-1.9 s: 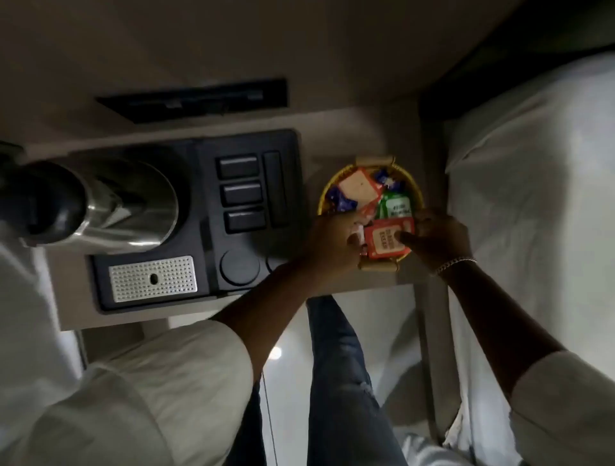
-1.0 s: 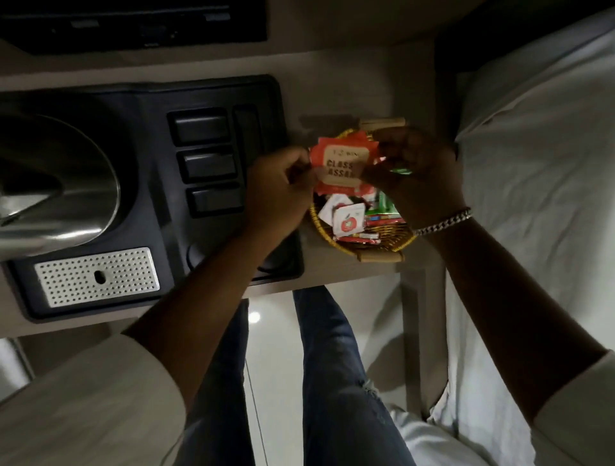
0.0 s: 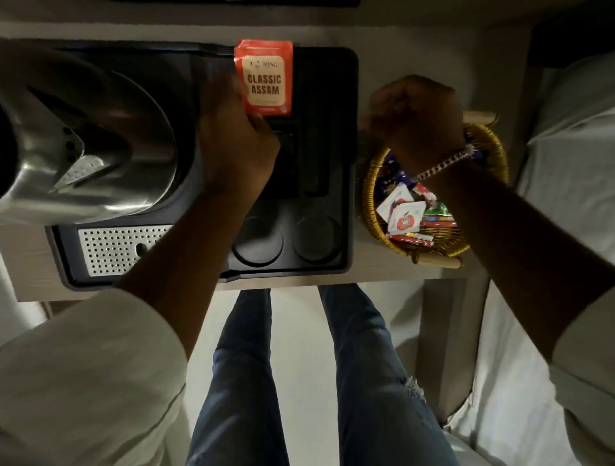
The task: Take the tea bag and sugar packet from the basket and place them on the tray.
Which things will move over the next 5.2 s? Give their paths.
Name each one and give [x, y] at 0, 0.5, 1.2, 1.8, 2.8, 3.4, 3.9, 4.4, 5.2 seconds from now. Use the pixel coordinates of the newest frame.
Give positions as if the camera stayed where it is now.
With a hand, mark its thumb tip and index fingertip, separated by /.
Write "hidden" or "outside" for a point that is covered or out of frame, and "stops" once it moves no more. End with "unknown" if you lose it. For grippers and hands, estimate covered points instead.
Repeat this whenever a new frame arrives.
white sugar packets: [403, 213] [407, 211] [367, 196] [269, 141] [258, 134] stops
blue sachets: [392, 176] [392, 176] [392, 176] [392, 176] [396, 170] [407, 176] [310, 183] [284, 175] [260, 181]
left hand: [256, 117]/[251, 97] [407, 211]/[390, 208] [352, 181]/[355, 192] [246, 123]/[248, 115] [367, 159]/[373, 153] [371, 148]/[373, 139] [296, 168]/[300, 170] [264, 156]/[252, 167] [330, 170]/[324, 182]
right hand: [374, 122]/[380, 108] [403, 221]/[421, 216] [373, 191]/[386, 187] [275, 135]/[285, 120] [395, 178]/[419, 158] [407, 187]/[415, 182] [319, 187]/[320, 180] [306, 171]/[305, 183] [363, 198]/[365, 202]

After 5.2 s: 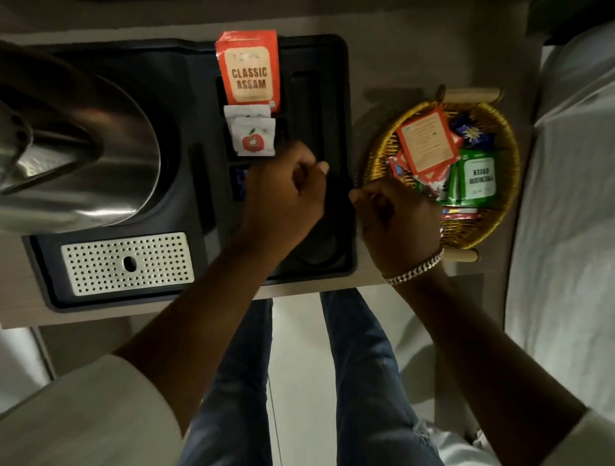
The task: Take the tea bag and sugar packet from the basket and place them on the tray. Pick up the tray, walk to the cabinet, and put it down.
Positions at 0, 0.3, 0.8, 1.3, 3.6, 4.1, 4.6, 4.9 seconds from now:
orange Classic Assam tea bags: [249, 72] [249, 72] [249, 72] [249, 72] [249, 72] [61, 151] hidden hidden
white sugar packets: [251, 132] [251, 132] [251, 132] [251, 132] [251, 132] [137, 248] outside outside
blue sachets: [241, 181] [241, 181] [241, 181] [241, 181] [241, 181] [212, 321] outside outside
red stick sachet: [395, 169] [395, 169] [410, 195] [373, 142] [291, 164] [243, 266] hidden hidden
red stick sachet: [420, 228] [420, 229] [431, 212] [446, 189] [277, 116] [135, 175] hidden hidden
black plastic tray: [187, 171] [187, 171] [187, 171] [187, 171] [179, 210] [88, 432] outside outside
steel electric kettle: [65, 144] [65, 144] [65, 144] [65, 144] [65, 144] outside outside outside
left hand: [328, 161]/[322, 174] [394, 170]/[397, 169] [400, 205]/[404, 179] [377, 155]/[378, 156] outside/[33, 263] outside unknown
right hand: [365, 190]/[368, 194] [407, 228]/[414, 216] [424, 212]/[430, 212] [452, 182]/[455, 172] [311, 156]/[328, 205] [300, 245]/[353, 243] unknown

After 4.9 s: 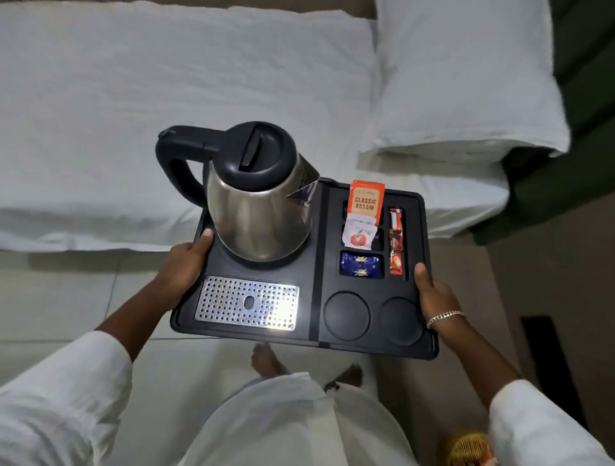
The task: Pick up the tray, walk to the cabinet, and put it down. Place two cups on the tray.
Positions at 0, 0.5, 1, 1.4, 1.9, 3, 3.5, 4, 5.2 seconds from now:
orange Classic Assam tea bags: [365, 201] [144, 131] outside outside outside outside outside outside outside
white sugar packets: [359, 233] [155, 165] outside outside outside outside outside outside outside
blue sachets: [360, 264] [172, 194] outside outside outside outside outside outside outside
red stick sachet: [396, 255] [182, 167] outside outside outside outside outside outside outside
red stick sachet: [396, 225] [164, 139] outside outside outside outside outside outside outside
black plastic tray: [309, 266] [117, 220] outside outside outside outside outside outside outside
steel electric kettle: [258, 192] [42, 171] outside outside outside outside outside outside outside
left hand: [212, 226]/[217, 255] outside/[3, 269] outside outside outside outside outside outside outside
right hand: [415, 263]/[406, 287] [211, 161]/[241, 197] outside/[46, 146] outside outside outside outside outside outside

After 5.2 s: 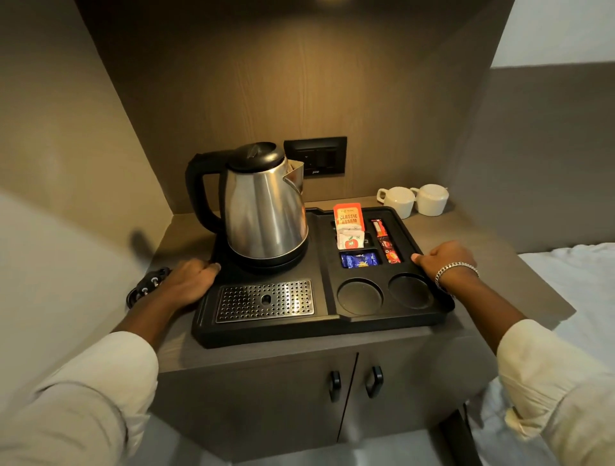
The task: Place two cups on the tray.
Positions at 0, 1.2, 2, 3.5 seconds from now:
white cup: [399, 202] [399, 202] [404, 198] [367, 284]
white cup: [431, 200] [431, 200] [430, 199] [412, 280]
left hand: [217, 263]/[211, 282] [353, 225]/[353, 233] [416, 203]/[401, 185] [392, 301]/[364, 256]
right hand: [413, 254]/[427, 271] [455, 186]/[456, 180] [431, 208]/[433, 186] [419, 303]/[423, 263]

